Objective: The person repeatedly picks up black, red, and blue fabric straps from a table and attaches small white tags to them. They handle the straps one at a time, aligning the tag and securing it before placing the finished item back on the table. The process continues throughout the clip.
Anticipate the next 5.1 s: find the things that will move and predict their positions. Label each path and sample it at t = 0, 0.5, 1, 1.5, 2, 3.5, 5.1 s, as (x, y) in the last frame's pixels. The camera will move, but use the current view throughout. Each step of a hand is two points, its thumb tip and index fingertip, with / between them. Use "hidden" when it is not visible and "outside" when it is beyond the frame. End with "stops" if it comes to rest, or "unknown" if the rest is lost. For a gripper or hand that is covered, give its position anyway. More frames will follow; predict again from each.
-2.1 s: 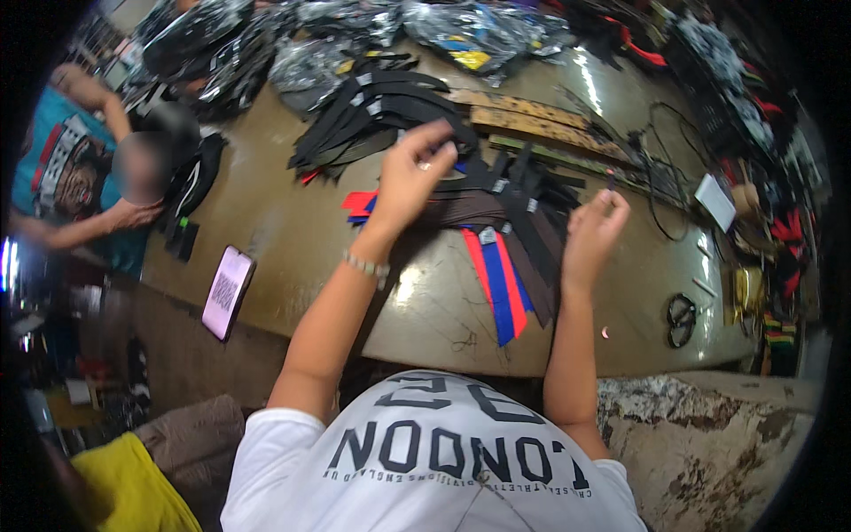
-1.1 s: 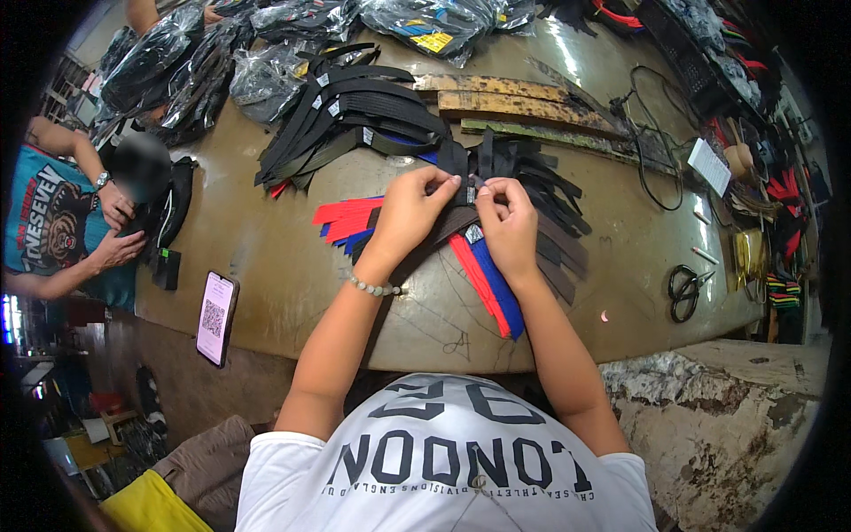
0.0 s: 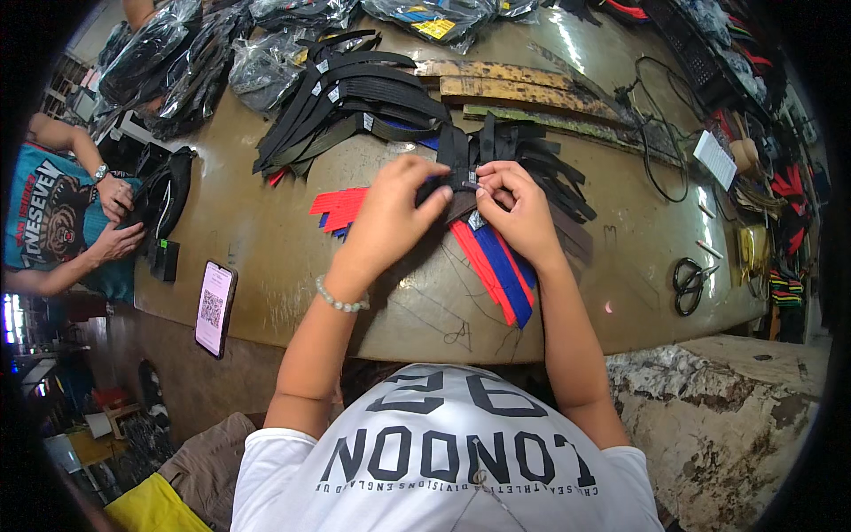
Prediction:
black Y-shaped strap with white tag: (463, 181) (466, 180) (463, 178) (450, 156) (458, 172) (455, 175) (459, 182)
small purple cutting blade: (473, 174) (486, 168) (485, 169) (617, 139) (476, 171) (459, 183) (471, 196)
left hand: (442, 190)/(438, 161) (459, 191)/(449, 180) (458, 317)/(455, 309) (440, 168)/(436, 152) (450, 181)/(440, 184) (443, 182)/(432, 190) (450, 204)/(446, 197)
right hand: (478, 192)/(483, 194) (496, 167)/(492, 176) (494, 169)/(492, 177) (622, 157)/(611, 143) (476, 176)/(477, 175) (462, 192)/(471, 195) (488, 190)/(492, 194)

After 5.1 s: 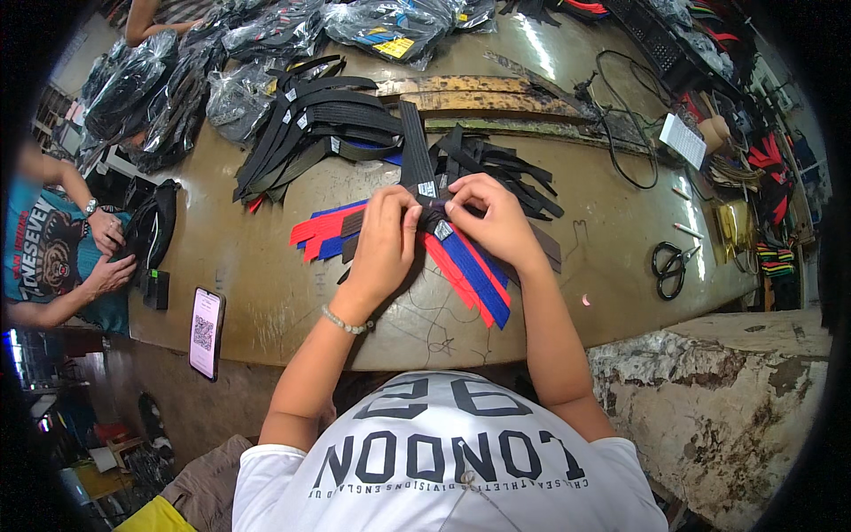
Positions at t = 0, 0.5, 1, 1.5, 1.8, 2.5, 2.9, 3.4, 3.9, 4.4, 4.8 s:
black Y-shaped strap with white tag: (425, 194) (426, 192) (427, 190) (440, 203) (393, 89) (303, 138) stops
brown Y-shaped strap with white tag: hidden hidden hidden hidden (451, 191) (451, 191) (451, 191) (465, 184) (460, 200) (454, 207) (442, 206)
small purple cutting blade: (437, 206) (458, 174) (447, 311) (605, 269) (618, 271) (613, 271) (581, 246) (530, 211) (472, 175) (458, 190) (445, 195)
left hand: (416, 215)/(412, 209) (518, 387)/(525, 366) (415, 184)/(432, 168) (437, 203)/(441, 190) (375, 94)/(374, 86) (337, 172)/(309, 136) (368, 184)/(362, 165) (467, 201)/(452, 176) (454, 198)/(440, 198) (440, 198)/(435, 198) (431, 194)/(421, 199)
right hand: (453, 199)/(458, 202) (468, 171)/(470, 177) (477, 315)/(474, 317) (610, 284)/(606, 277) (618, 285)/(612, 282) (613, 283)/(607, 281) (609, 242)/(607, 239) (619, 218)/(621, 215) (482, 180)/(478, 186) (467, 199)/(467, 199) (454, 204)/(461, 206)

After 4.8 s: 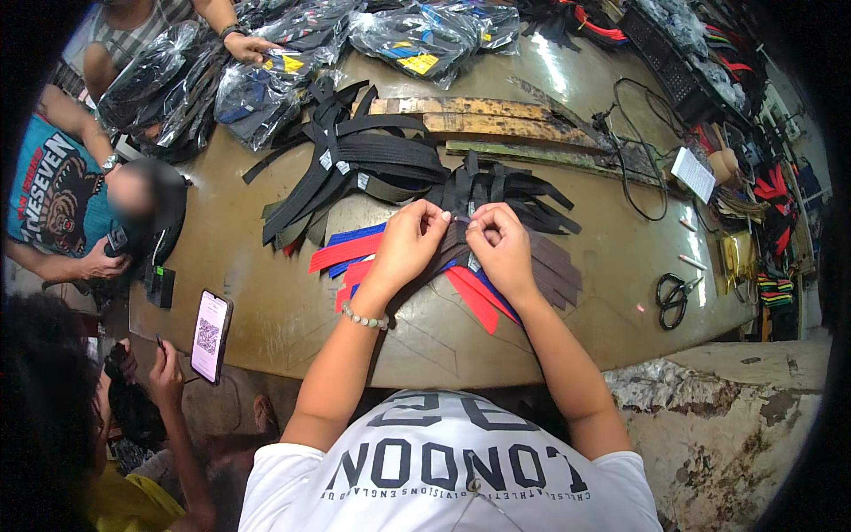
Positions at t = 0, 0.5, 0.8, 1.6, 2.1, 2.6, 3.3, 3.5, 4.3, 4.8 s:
brown Y-shaped strap with white tag: (459, 229) (456, 229) (463, 226) (466, 204) (465, 221) (463, 221) (462, 222) (462, 222) (496, 138) (321, 163)
small purple cutting blade: (461, 218) (463, 219) (477, 202) (583, 181) (484, 205) (475, 215) (460, 226) (459, 229) (614, 191) (580, 186)
left hand: (448, 216)/(437, 220) (446, 212)/(438, 219) (473, 342)/(463, 329) (459, 216)/(458, 210) (460, 227)/(447, 228) (452, 226)/(440, 233) (446, 223)/(436, 230) (439, 215)/(429, 220) (450, 154)/(474, 119) (333, 174)/(307, 141)
right hand: (470, 228)/(476, 230) (465, 228)/(473, 228) (487, 203)/(482, 212) (583, 196)/(573, 199) (496, 211)/(487, 217) (482, 221)/(483, 226) (465, 235)/(471, 239) (464, 235)/(472, 237) (613, 207)/(604, 205) (589, 200)/(577, 203)

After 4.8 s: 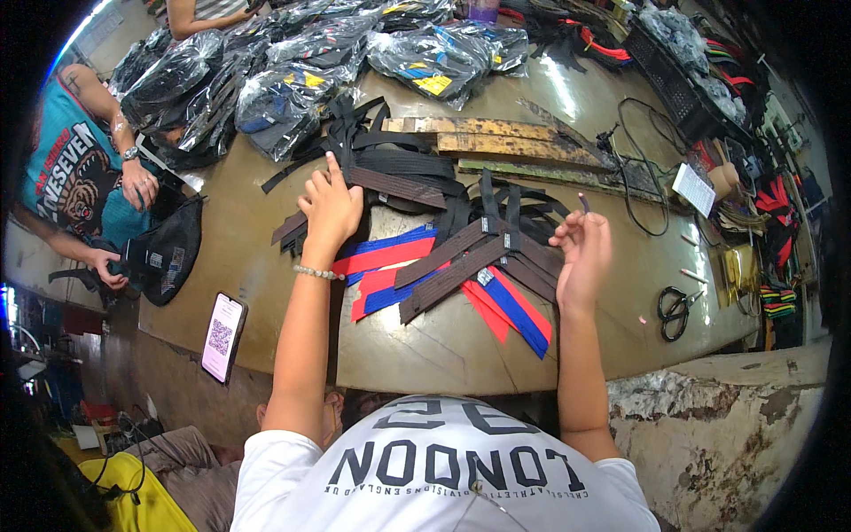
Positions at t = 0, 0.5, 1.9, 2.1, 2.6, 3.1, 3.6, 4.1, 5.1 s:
brown Y-shaped strap with white tag: (485, 227) (484, 231) (463, 248) (465, 245) (460, 248) stops
small purple cutting blade: (584, 202) hidden (481, 225) (478, 228) (463, 236) (482, 221) (601, 231) (517, 195) (464, 241)
left hand: (351, 188)/(326, 155) (483, 267)/(471, 232) (464, 246)/(451, 235) (466, 235)/(455, 230) (450, 232)/(447, 239) (469, 310)/(455, 303) (460, 266)/(452, 243) (458, 241)/(450, 241) (446, 246)/(444, 245)

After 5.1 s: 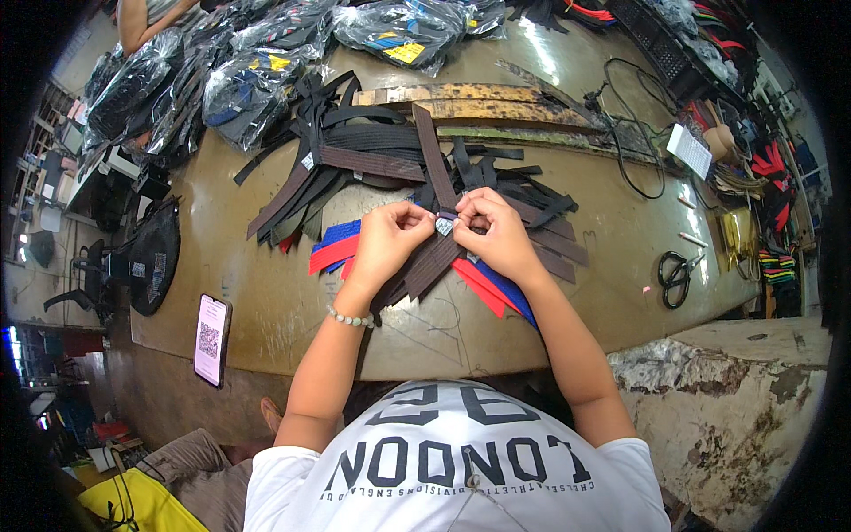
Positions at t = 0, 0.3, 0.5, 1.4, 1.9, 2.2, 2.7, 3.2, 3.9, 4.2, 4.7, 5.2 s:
brown Y-shaped strap with white tag: (444, 226) (446, 226) (444, 224) (461, 223) (354, 44) (311, 129) stops
brown Y-shaped strap with white tag: hidden hidden hidden hidden (471, 198) (471, 198) (471, 192) (456, 215) (444, 226) (445, 224) (442, 225) (443, 201)
small purple cutting blade: (448, 214) (488, 203) (480, 217) (570, 155) (601, 157) (575, 155) (521, 169) (462, 197) (452, 211) (449, 211) (453, 194) (602, 196)
left hand: (430, 220)/(428, 220) (430, 220)/(424, 220) (406, 213)/(398, 213) (451, 208)/(464, 195) (338, 62)/(327, 50) (291, 138)/(286, 124) (475, 209)/(454, 189) (449, 209)/(440, 212) (434, 208)/(429, 218) (433, 209)/(430, 218) (395, 201)/(378, 189) (442, 220)/(433, 207)
right hand: (455, 226)/(462, 225) (496, 209)/(499, 214) (491, 226)/(496, 229) (570, 166)/(560, 170) (604, 169)/(594, 173) (575, 167)/(567, 172) (519, 187)/(517, 189) (466, 208)/(468, 211) (462, 219)/(470, 226) (456, 221)/(464, 225) (462, 203)/(465, 206) (612, 198)/(612, 206)

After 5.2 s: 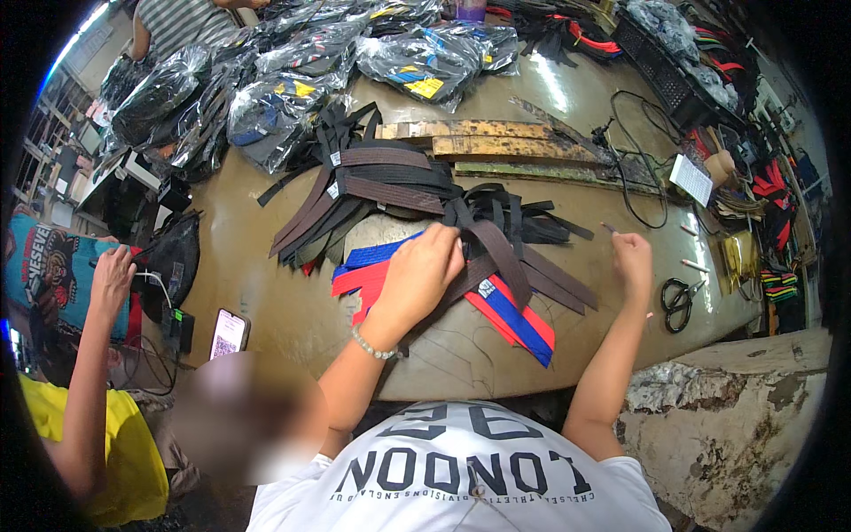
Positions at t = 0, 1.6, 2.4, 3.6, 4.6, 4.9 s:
brown Y-shaped strap with white tag: (460, 233) (469, 258) (477, 257) (340, 165) stops
brown Y-shaped strap with white tag: hidden hidden hidden (530, 241) (457, 259) (457, 258)
small purple cutting blade: (608, 227) (471, 248) (566, 192) (614, 194) (471, 243) (466, 246)
left hand: (459, 251)/(450, 238) (457, 251)/(448, 253) (489, 247)/(489, 232) (532, 257)/(515, 239) (451, 243)/(446, 250) (451, 245)/(445, 252)
right hand: (617, 229)/(618, 236) (477, 254)/(485, 251) (574, 205)/(566, 207) (613, 210)/(602, 210) (474, 250)/(485, 254) (472, 253)/(484, 257)

